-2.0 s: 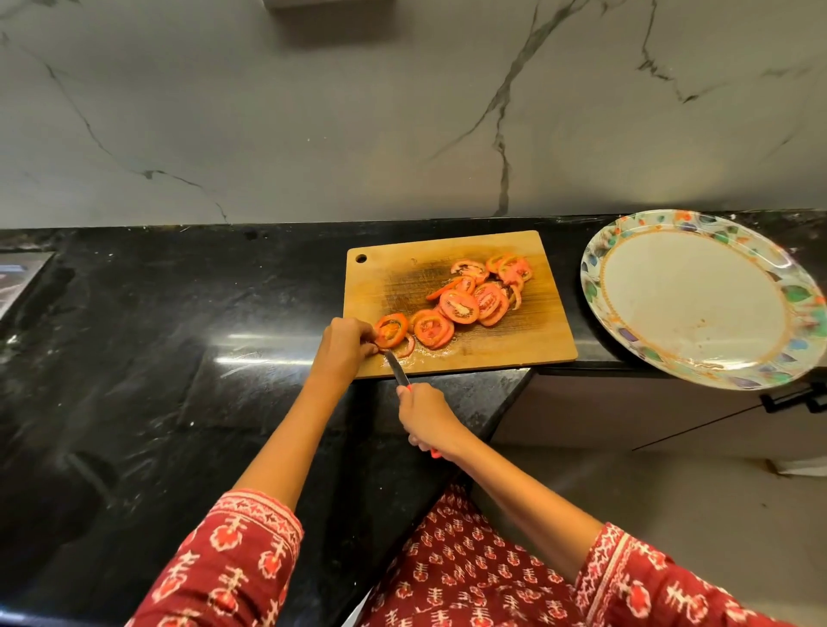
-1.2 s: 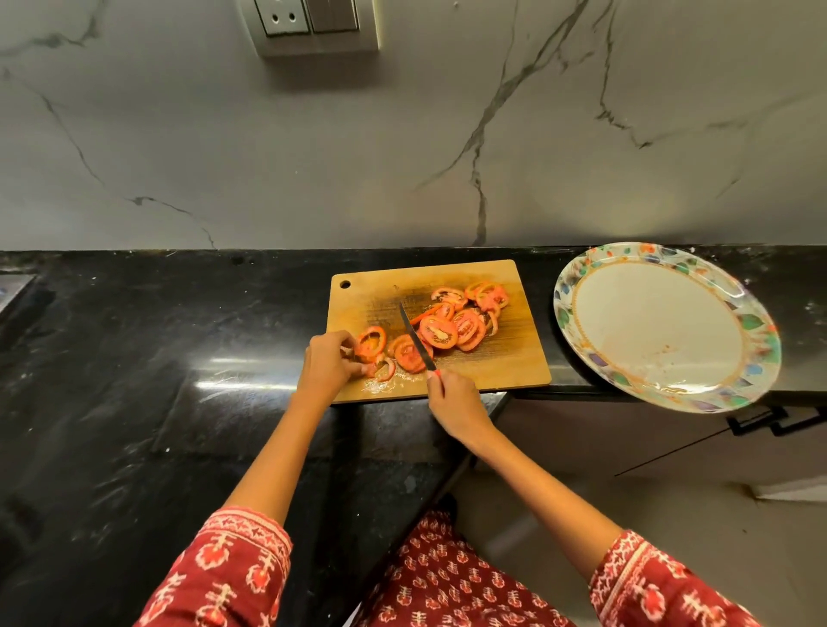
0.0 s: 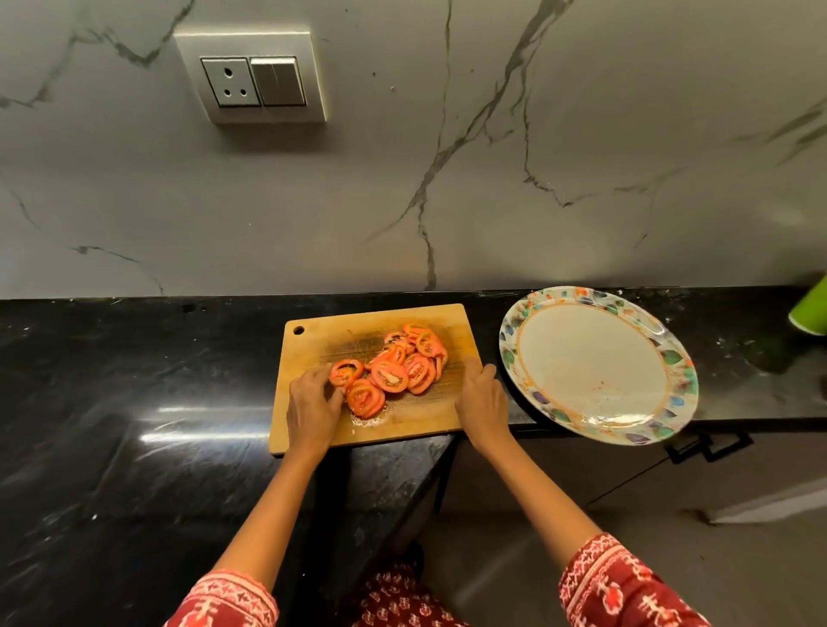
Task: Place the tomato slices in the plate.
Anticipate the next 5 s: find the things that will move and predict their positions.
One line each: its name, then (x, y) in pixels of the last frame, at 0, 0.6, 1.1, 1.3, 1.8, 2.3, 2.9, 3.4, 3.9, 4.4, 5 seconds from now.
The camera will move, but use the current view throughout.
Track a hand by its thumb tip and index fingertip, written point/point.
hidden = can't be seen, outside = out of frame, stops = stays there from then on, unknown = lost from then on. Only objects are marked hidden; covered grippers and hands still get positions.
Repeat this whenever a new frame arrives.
knife with red handle: (470, 347) (484, 340) (491, 360) stops
tomato slice with pale core: (389, 376) (389, 376) (389, 376) (389, 377) (367, 359) (304, 393) (309, 391) (288, 392) (311, 367) (476, 350) (620, 356)
ring-shaped tomato slice: (345, 372) (345, 372) (345, 372) (345, 372) (345, 372) (345, 372) (345, 372) (329, 378) (354, 347) (534, 345) (671, 357)
left hand: (342, 391)/(334, 368) (330, 395)/(327, 372) (334, 379)/(332, 363) (339, 372)/(341, 355) (362, 372)/(364, 355) (283, 387)/(286, 382) (295, 380)/(297, 376) (271, 383)/(277, 377) (295, 357)/(300, 350) (468, 336)/(475, 332) (626, 337)/(626, 336)
right hand: (478, 383)/(474, 371) (486, 368)/(482, 369) (383, 371)/(387, 346) (388, 373)/(388, 350) (370, 355)/(364, 340) (356, 355)/(355, 346) (347, 369)/(341, 357) (330, 389)/(316, 374) (351, 347)/(349, 334) (542, 340)/(543, 330) (676, 352)/(677, 347)

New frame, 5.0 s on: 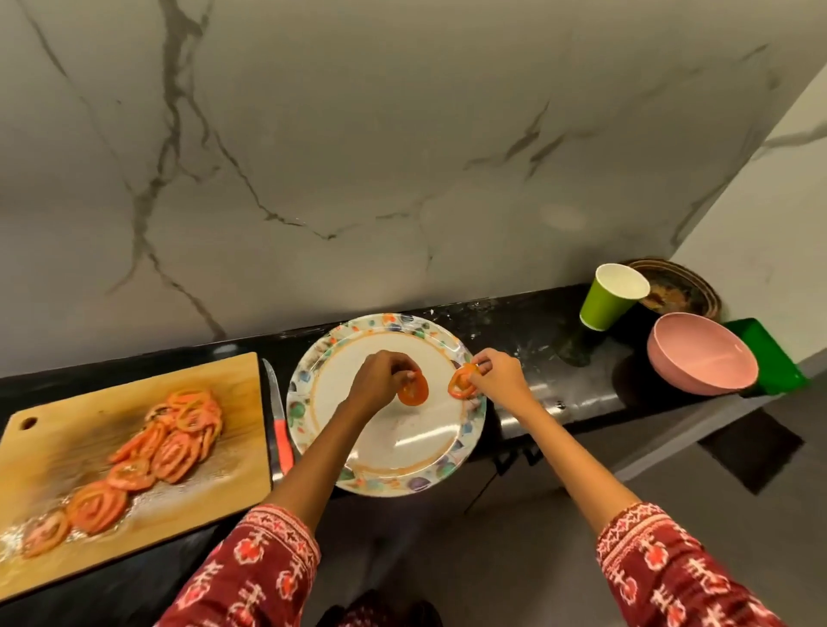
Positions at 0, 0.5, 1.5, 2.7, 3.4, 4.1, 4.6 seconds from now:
tomato slice with pale core: (412, 389) (447, 386) (453, 375) stops
thin tomato slice with holes: hidden hidden hidden hidden hidden (187, 390) (60, 469)
left hand: (412, 371)/(416, 367) (455, 408)/(442, 362) (459, 382)/(441, 353) (451, 389)/(433, 355) (120, 466)/(107, 446) (18, 488)/(23, 469) (47, 467)/(52, 450)
right hand: (469, 374)/(472, 367) (471, 391)/(463, 359) (468, 382)/(464, 346) (479, 373)/(472, 335) (251, 413)/(240, 399) (179, 380)/(185, 377) (58, 443)/(42, 432)

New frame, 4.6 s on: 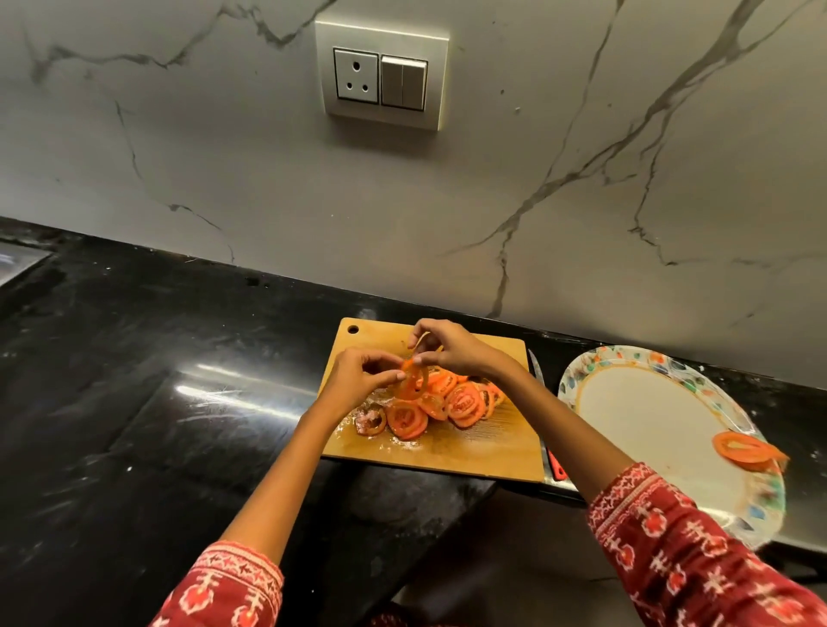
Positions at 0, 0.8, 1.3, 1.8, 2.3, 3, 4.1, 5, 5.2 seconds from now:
thin tomato slice with holes: (410, 380) (358, 383) (371, 382) (509, 390) (674, 436) (707, 430) (748, 447) stops
round tomato slice: (406, 418) (406, 418) (407, 414) (556, 400) (752, 450) (736, 446) (754, 456) hidden hidden
left hand: (403, 375)/(404, 362) (350, 377)/(349, 369) (363, 376)/(361, 368) (500, 383)/(504, 374) (655, 426)/(656, 419) (689, 417)/(685, 409) (739, 458)/(720, 427) (667, 415)/(657, 390) (598, 408)/(588, 387)
right hand: (414, 359)/(409, 346) (403, 404)/(398, 391) (413, 407)/(407, 400) (569, 403)/(568, 399) (773, 462)/(780, 458) (756, 426)/(754, 425) (752, 457)/(748, 421) (731, 421)/(714, 397) (655, 413)/(648, 396)

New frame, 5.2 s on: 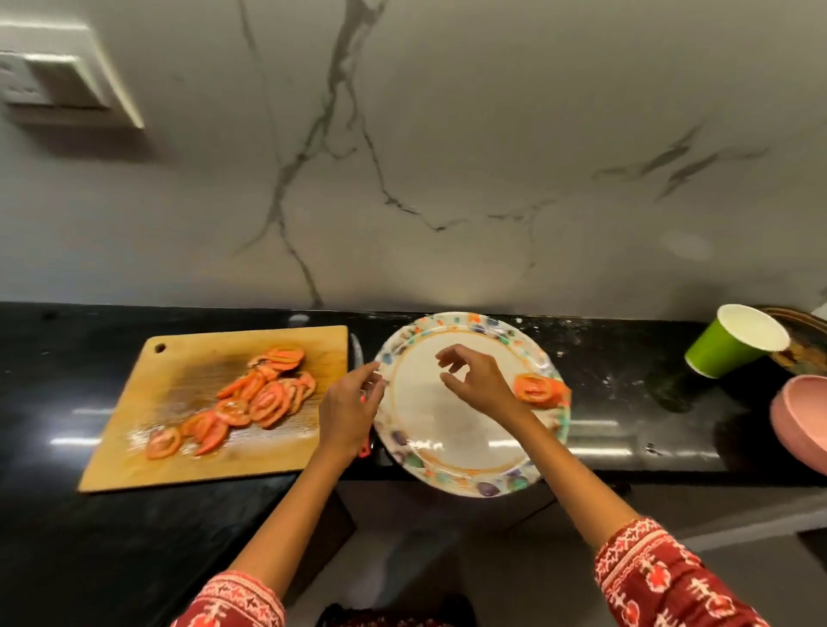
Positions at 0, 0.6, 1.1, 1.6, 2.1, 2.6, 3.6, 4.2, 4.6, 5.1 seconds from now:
red tomato slice: (269, 401) (253, 403) (236, 389) (179, 408) (176, 436) (183, 433) (222, 395) (264, 379) (398, 352) (490, 377)
torn tomato slice: hidden hidden hidden hidden hidden hidden hidden (293, 384) (455, 350) (530, 381)
left hand: (383, 381)/(377, 363) (183, 422)/(183, 397) (181, 402)/(187, 379) (178, 401)/(181, 393) (178, 411)/(173, 411) (191, 417)/(184, 417) (215, 385)/(224, 366) (260, 366)/(271, 363) (390, 344)/(399, 342) (486, 364)/(494, 367)
right hand: (443, 374)/(438, 359) (264, 393)/(274, 387) (257, 385)/(251, 374) (199, 382)/(200, 367) (235, 421)/(266, 396) (308, 403)/(309, 404) (290, 390)/(298, 397) (292, 385)/(300, 392) (467, 354)/(472, 351) (539, 377)/(539, 377)

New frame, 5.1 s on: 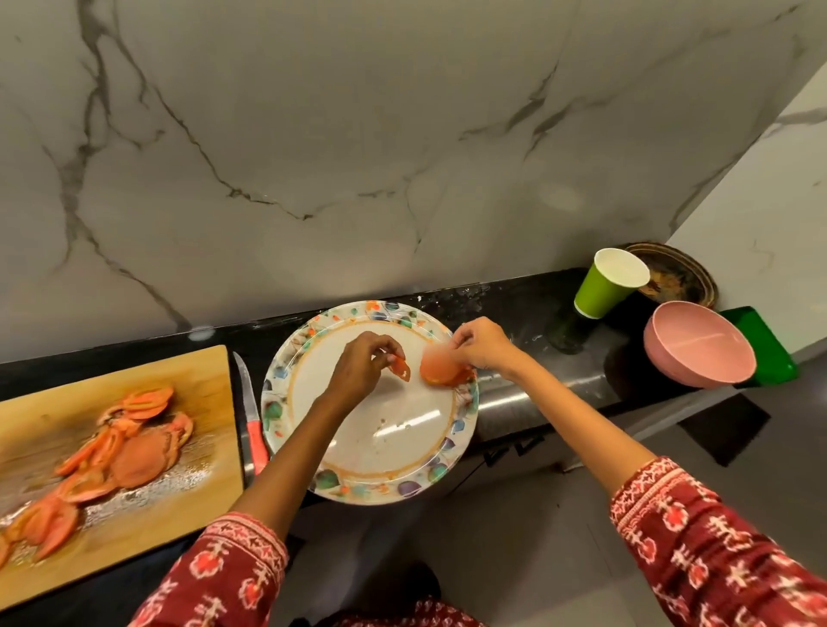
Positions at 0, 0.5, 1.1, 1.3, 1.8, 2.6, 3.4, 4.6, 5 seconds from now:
red tomato slice: (399, 367) (433, 367) (443, 368) (441, 369) (437, 369) (426, 373) stops
torn tomato slice: (439, 362) (453, 365) (461, 367) (459, 368) (457, 368) (449, 368) stops
thin tomato slice: hidden hidden hidden hidden hidden (139, 407) (122, 412) (8, 483) (132, 445)
thin tomato slice: hidden hidden hidden hidden hidden hidden hidden (65, 459) (242, 427)
left hand: (393, 355)/(401, 356) (433, 348)/(439, 343) (438, 364)/(430, 341) (445, 385)/(437, 349) (445, 387)/(432, 338) (242, 422)/(238, 393) outside (26, 471)/(27, 460) (145, 435)/(149, 425)
right hand: (447, 356)/(447, 356) (464, 343)/(454, 343) (462, 378)/(454, 350) (463, 376)/(453, 356) (459, 380)/(443, 341) (365, 382)/(346, 368) (142, 393)/(162, 391) (88, 443)/(72, 433) (263, 417)/(253, 412)

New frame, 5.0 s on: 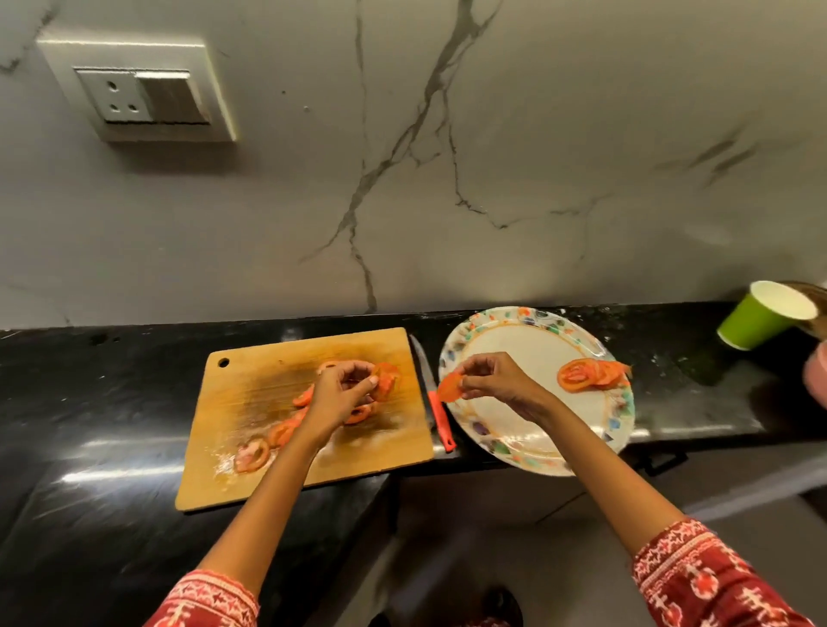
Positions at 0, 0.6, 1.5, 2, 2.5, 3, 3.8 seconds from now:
thin tomato slice: (382, 381) (561, 374) (580, 370) (581, 370) (582, 369) (579, 373) (573, 370)
thin tomato slice: (450, 387) (606, 365) (590, 372) (590, 371) (593, 371) (588, 374) (586, 365)
left hand: (375, 380)/(380, 373) (545, 368)/(550, 365) (574, 392)/(555, 359) (584, 388)/(566, 355) (575, 386)/(560, 356) (566, 388)/(550, 355) (565, 387)/(551, 353)
right hand: (460, 383)/(454, 377) (606, 368)/(608, 356) (579, 387)/(569, 352) (582, 384)/(570, 353) (602, 382)/(587, 346) (608, 386)/(597, 339) (572, 379)/(563, 336)

